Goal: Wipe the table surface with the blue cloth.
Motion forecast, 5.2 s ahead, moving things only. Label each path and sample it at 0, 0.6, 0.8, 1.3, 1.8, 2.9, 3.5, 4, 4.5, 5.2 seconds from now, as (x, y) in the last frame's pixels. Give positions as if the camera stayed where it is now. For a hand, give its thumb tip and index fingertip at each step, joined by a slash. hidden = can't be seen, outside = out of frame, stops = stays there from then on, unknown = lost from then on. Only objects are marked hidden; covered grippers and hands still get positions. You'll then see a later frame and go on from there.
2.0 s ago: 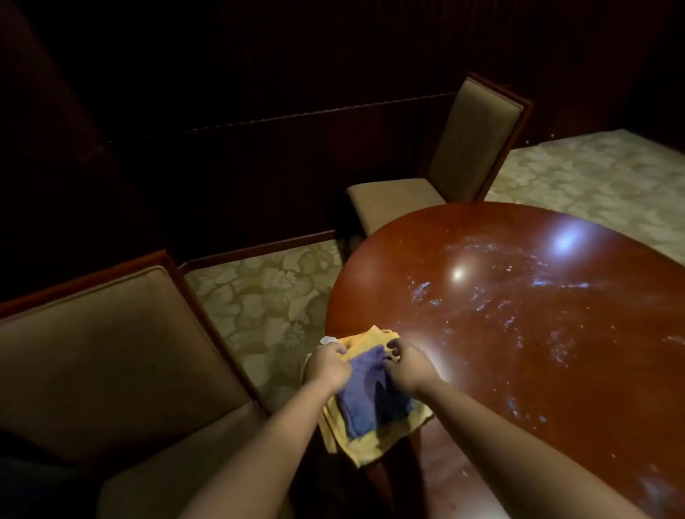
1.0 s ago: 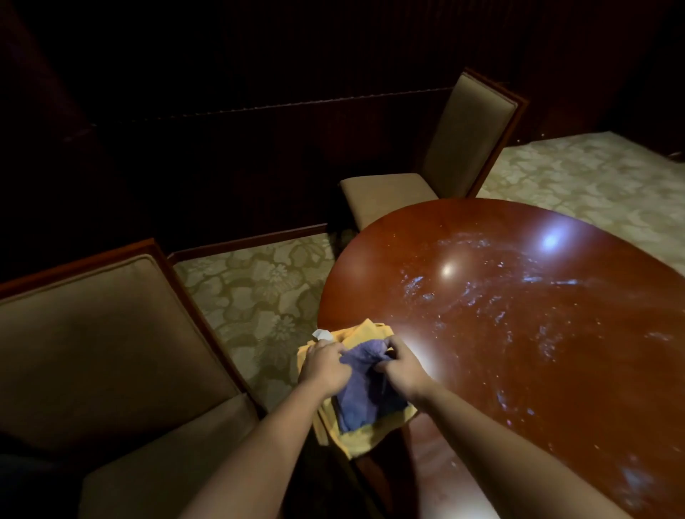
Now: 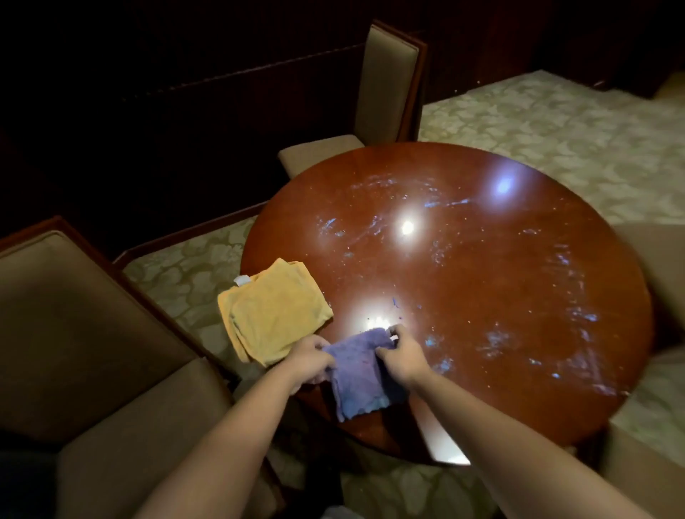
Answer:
blue cloth: (362, 372) (326, 369) (326, 370) (322, 364) (324, 367) (332, 392) (346, 403) (369, 410) (376, 406) (369, 404)
left hand: (330, 368)/(330, 357) (305, 363)/(302, 342) (316, 370)/(312, 342) (314, 371)/(306, 340) (315, 380)/(306, 346) (326, 410)/(315, 370) (339, 418)/(332, 376) (360, 430)/(356, 385) (366, 419)/(366, 375) (361, 412)/(371, 372)
right hand: (380, 349)/(384, 343) (339, 347)/(337, 338) (335, 371)/(340, 365) (327, 363)/(331, 335) (334, 383)/(343, 373) (338, 393)/(349, 378) (356, 413)/(367, 392) (378, 431)/(390, 410) (381, 422)/(395, 388) (365, 434)/(386, 386)

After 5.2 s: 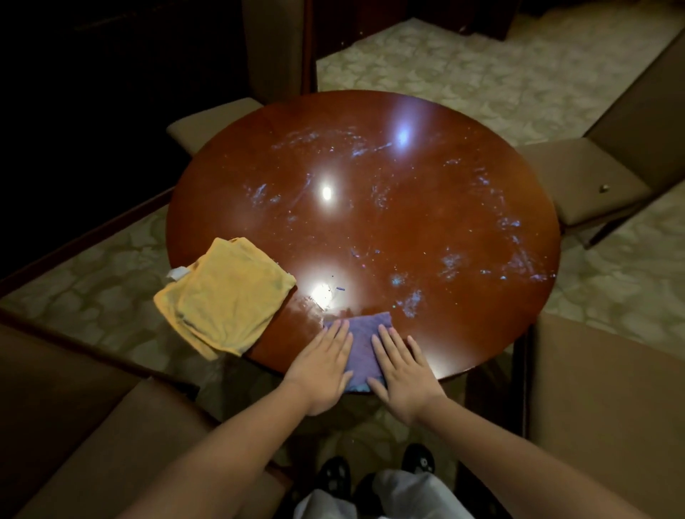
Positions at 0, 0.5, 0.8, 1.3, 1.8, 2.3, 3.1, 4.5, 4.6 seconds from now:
blue cloth: (361, 352) (368, 362) (381, 360) (394, 355) (404, 342) (405, 326) (405, 310) (427, 330) (426, 335)
left hand: (354, 363)/(352, 324) (362, 371)/(363, 331) (372, 368)/(373, 330) (386, 366)/(390, 327) (397, 359)/(398, 317) (398, 342)/(398, 300) (400, 329)/(399, 287) (412, 344)/(420, 306) (414, 347)/(421, 309)
right hand: (368, 379)/(371, 330) (374, 379)/(382, 337) (393, 390)/(398, 340) (396, 360)/(413, 331) (408, 341)/(423, 315) (408, 335)/(419, 307) (409, 321)/(416, 291) (428, 342)/(445, 314) (432, 351)/(446, 321)

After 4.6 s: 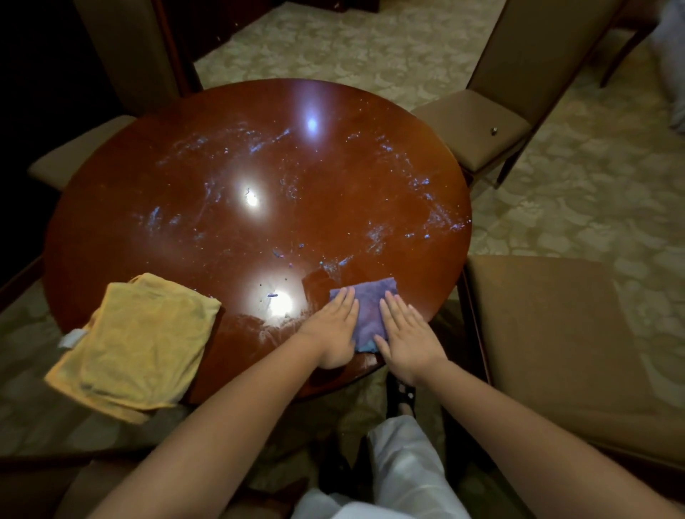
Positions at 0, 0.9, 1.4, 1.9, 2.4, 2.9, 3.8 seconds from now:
blue cloth: (368, 315) (387, 334) (406, 314) (404, 319) (402, 301) (397, 293) (387, 291)
left hand: (360, 331)/(358, 291) (377, 354)/(375, 312) (399, 333)/(396, 291) (403, 322)/(401, 288) (398, 299)/(393, 269) (386, 280)/(388, 271) (368, 273)/(365, 276)
right hand: (375, 330)/(384, 294) (398, 352)/(407, 355) (420, 336)/(426, 312) (415, 309)/(412, 278) (408, 293)/(412, 279) (410, 295)/(406, 262) (392, 294)/(389, 267)

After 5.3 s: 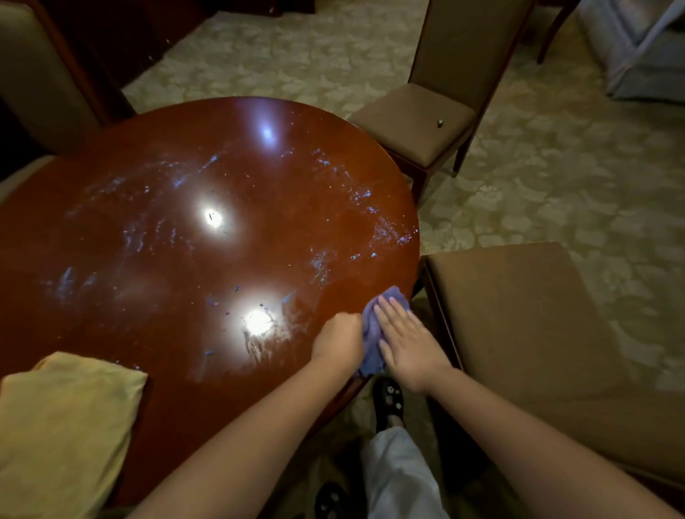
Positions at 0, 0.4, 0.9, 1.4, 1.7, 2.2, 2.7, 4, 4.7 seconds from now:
blue cloth: (375, 331) (381, 329) (368, 330) (376, 321) (380, 299) (379, 295) (362, 282) (373, 301) (387, 278)
left hand: (353, 331)/(354, 335) (363, 331)/(362, 330) (359, 318)/(351, 327) (361, 316)/(354, 323) (372, 286)/(360, 299) (359, 290)/(356, 294) (343, 284)/(340, 288) (352, 303)/(351, 306) (367, 269)/(366, 278)
right hand: (378, 339)/(377, 303) (382, 335)/(380, 305) (367, 332)/(366, 297) (374, 325)/(376, 290) (380, 296)/(384, 267) (382, 298)/(381, 268) (361, 282)/(363, 251) (365, 311)/(376, 273) (379, 286)/(391, 254)

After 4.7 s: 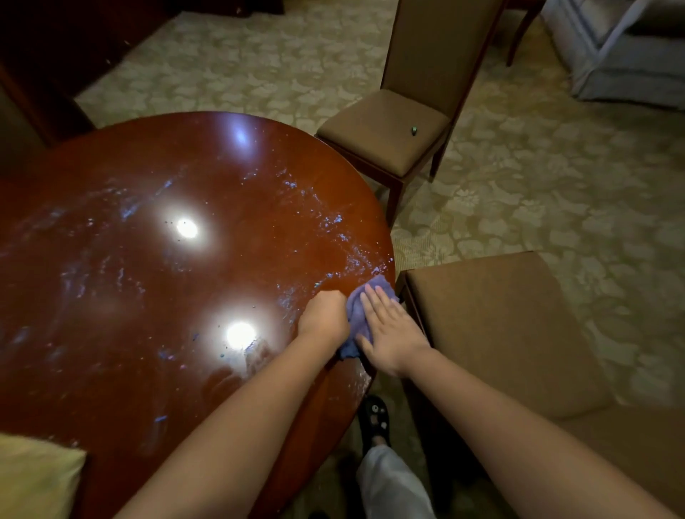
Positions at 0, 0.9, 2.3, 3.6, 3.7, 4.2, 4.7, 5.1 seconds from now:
blue cloth: (361, 317) (368, 305) (363, 265) (321, 307) (312, 305) (303, 319) (321, 320) (334, 299)
left hand: (338, 309)/(338, 319) (354, 283)/(347, 291) (348, 256)/(341, 265) (303, 308)/(300, 312) (292, 306)/(289, 310) (282, 313)/(277, 320) (301, 306)/(297, 313) (314, 291)/(313, 296)
right hand: (353, 327)/(364, 288) (363, 315)/(377, 286) (364, 281)/(368, 257) (313, 321)/(318, 278) (308, 320)/(312, 279) (293, 330)/(311, 291) (306, 343)/(326, 307) (321, 321)/(333, 280)

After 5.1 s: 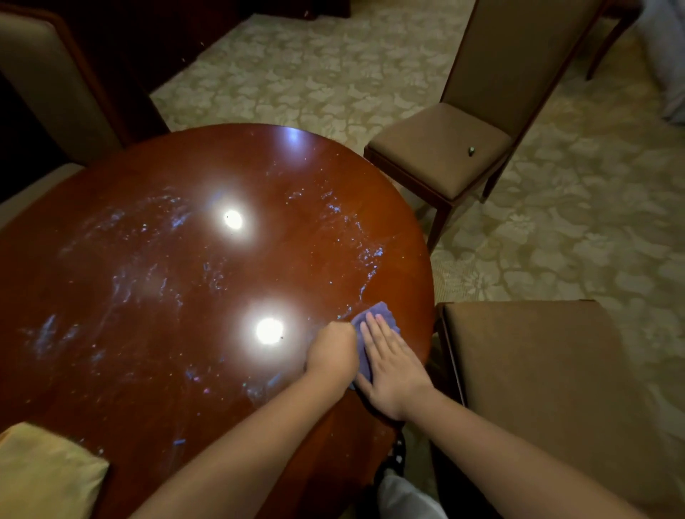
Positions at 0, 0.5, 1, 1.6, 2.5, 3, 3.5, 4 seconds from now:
blue cloth: (364, 342) (383, 303) (399, 275) (378, 266) (371, 293) (353, 310) (325, 314) (310, 325)
left hand: (344, 331)/(343, 334) (362, 294)/(362, 298) (381, 269)/(380, 274) (361, 271)/(360, 274) (352, 303)/(353, 307) (331, 320)/(331, 321) (301, 319)/(303, 321) (292, 328)/(291, 332)
right hand: (348, 366)/(366, 320) (374, 328)/(389, 304) (393, 301)/(404, 283) (382, 282)/(366, 247) (367, 313)/(362, 272) (344, 334)/(346, 288) (313, 343)/(323, 297) (310, 339)/(311, 298)

